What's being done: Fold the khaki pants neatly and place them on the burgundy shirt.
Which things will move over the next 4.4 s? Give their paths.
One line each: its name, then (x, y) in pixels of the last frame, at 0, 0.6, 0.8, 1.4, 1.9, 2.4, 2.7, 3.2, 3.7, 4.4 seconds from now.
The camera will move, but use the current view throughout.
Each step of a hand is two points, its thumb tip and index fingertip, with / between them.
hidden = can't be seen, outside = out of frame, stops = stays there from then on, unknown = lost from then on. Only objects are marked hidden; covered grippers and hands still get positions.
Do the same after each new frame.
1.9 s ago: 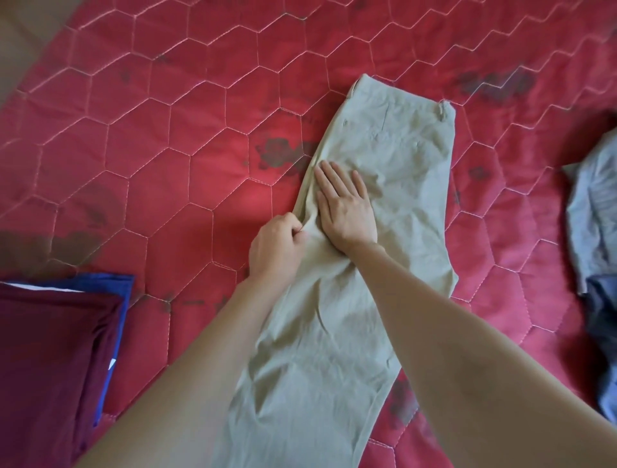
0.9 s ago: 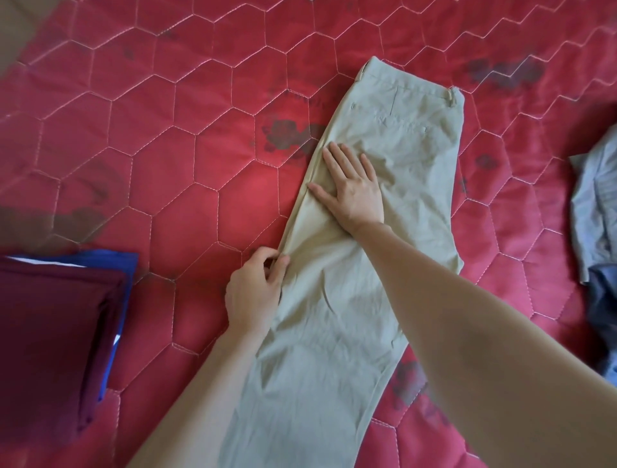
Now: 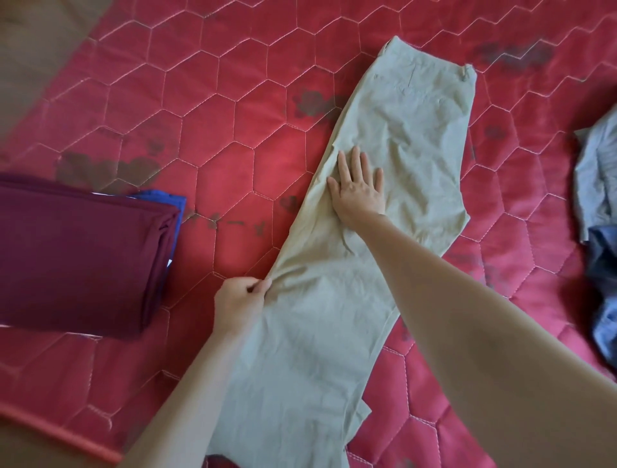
khaki pants: (339, 259) (352, 262) (352, 261) (351, 263) (354, 259) (353, 276) (382, 275) (386, 185) (378, 190) (320, 326)
left hand: (264, 281)/(266, 301) (246, 331)/(246, 331) (247, 335)/(245, 333) (249, 344)/(247, 347) (245, 339)/(241, 339) (231, 416)/(239, 409) (292, 294)/(300, 308) (310, 246)/(301, 246) (310, 244)/(300, 249) (214, 465)/(220, 462)
right hand: (333, 177)/(344, 151) (365, 340)/(384, 313) (346, 388)/(365, 374) (357, 363)/(352, 379) (358, 374)/(366, 380) outside (435, 378)/(416, 396) (392, 279)/(390, 288) (380, 272)/(398, 282) outside

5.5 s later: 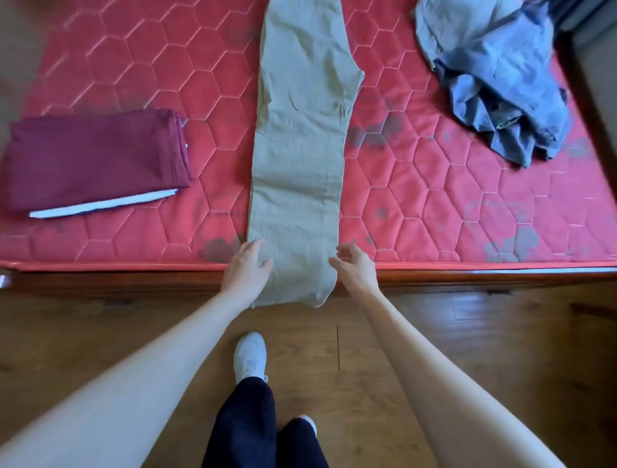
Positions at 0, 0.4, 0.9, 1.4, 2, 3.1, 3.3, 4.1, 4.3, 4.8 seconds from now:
khaki pants: (301, 145) (299, 134) (299, 131) (302, 130) (304, 123) (302, 68) (302, 54) (305, 38) stops
left hand: (268, 257)/(262, 237) (266, 185)/(249, 174) (257, 217)/(249, 219) (285, 161)/(280, 134) (283, 81)/(271, 67) (266, 4)/outside outside outside stops
right hand: (332, 259)/(336, 247) (326, 192)/(335, 190) (332, 224)/(334, 229) (317, 167)/(329, 147) (334, 67)/(340, 59) (337, 7)/outside outside outside outside outside

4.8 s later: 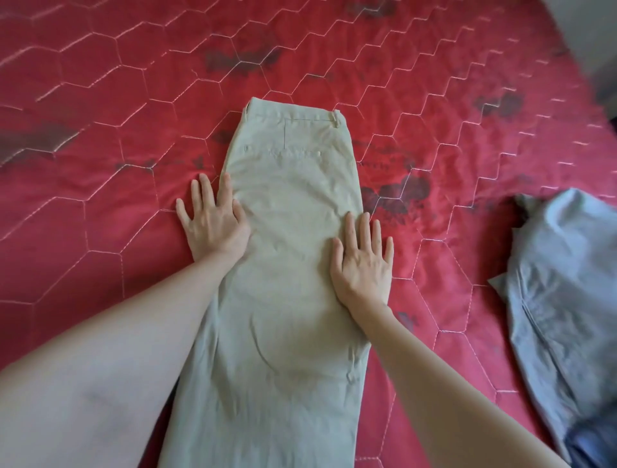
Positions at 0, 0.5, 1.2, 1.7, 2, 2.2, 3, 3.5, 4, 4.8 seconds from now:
khaki pants: (284, 309) (277, 349) (264, 404) outside outside outside outside outside outside outside
left hand: (232, 202)/(220, 174) (282, 263)/(280, 229) (257, 443)/(253, 387) outside outside outside outside outside outside outside
right hand: (337, 241)/(352, 214) (321, 249)/(336, 222) (269, 418)/(278, 369) outside outside outside outside outside outside outside

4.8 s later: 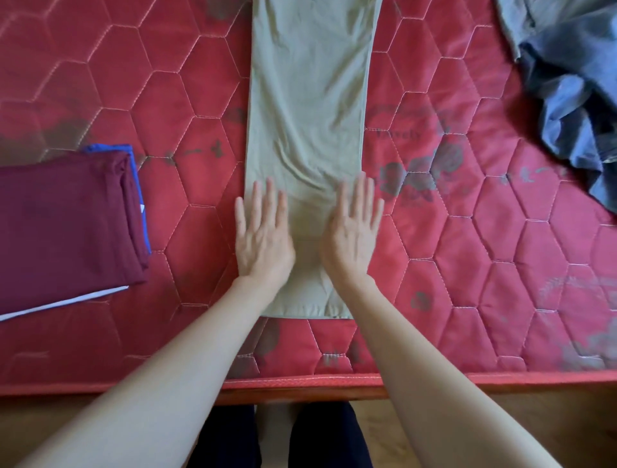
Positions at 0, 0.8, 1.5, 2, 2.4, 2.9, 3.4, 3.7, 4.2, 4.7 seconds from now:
khaki pants: (308, 111) (304, 134) hidden hidden (389, 174) (329, 130) (335, 124) (329, 124) (331, 131) (333, 154)
left hand: (282, 228)/(277, 191) (267, 307)/(273, 290) unknown
right hand: (341, 214)/(349, 180) (327, 311)/(328, 283) unknown

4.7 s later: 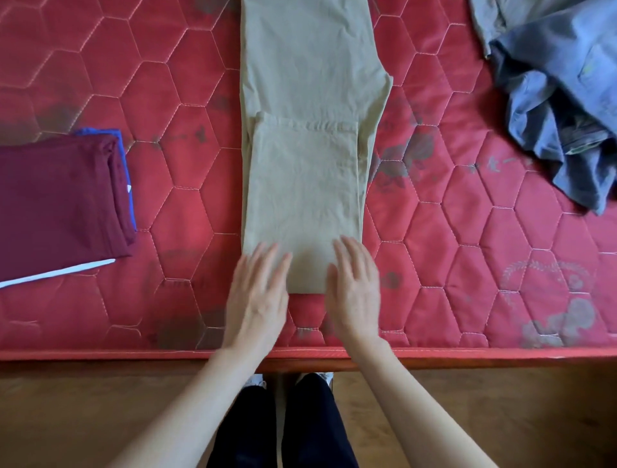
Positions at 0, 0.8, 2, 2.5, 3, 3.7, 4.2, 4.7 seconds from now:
khaki pants: (307, 140) (307, 135) (306, 148) (305, 141) hidden (303, 190) (300, 176) (296, 184)
left hand: (275, 279)/(283, 255) (302, 188)/(305, 155) (242, 281)/(260, 266) unknown
right hand: (336, 264)/(339, 243) (310, 178)/(308, 147) (348, 282)/(339, 263) unknown

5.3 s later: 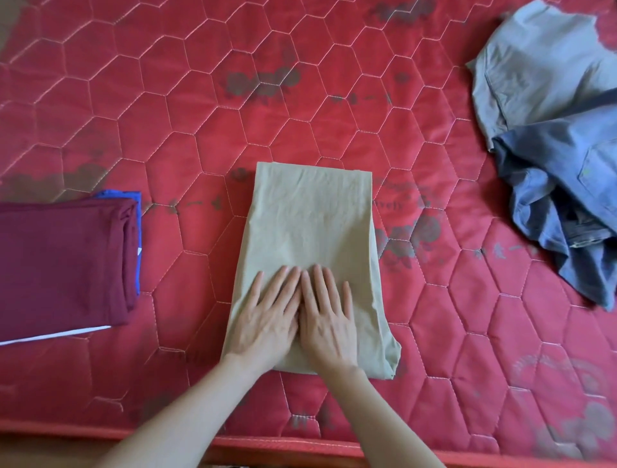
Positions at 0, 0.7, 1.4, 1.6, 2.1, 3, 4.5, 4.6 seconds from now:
khaki pants: (308, 262) (312, 266) (307, 273) (303, 275) (305, 281) (318, 267) (324, 275) (323, 277)
left hand: (294, 315)/(297, 281) (297, 272)/(301, 241) (308, 204)/(307, 173) (318, 195)/(313, 159) (314, 189)/(294, 175) (298, 297)/(306, 260) (255, 281)/(223, 245) (252, 282)/(224, 246)
right hand: (305, 308)/(307, 277) (313, 262)/(311, 229) (328, 202)/(333, 177) (339, 240)/(351, 211) (360, 298)/(377, 314) (298, 291)/(302, 260) (378, 270)/(391, 236) (384, 273)/(394, 239)

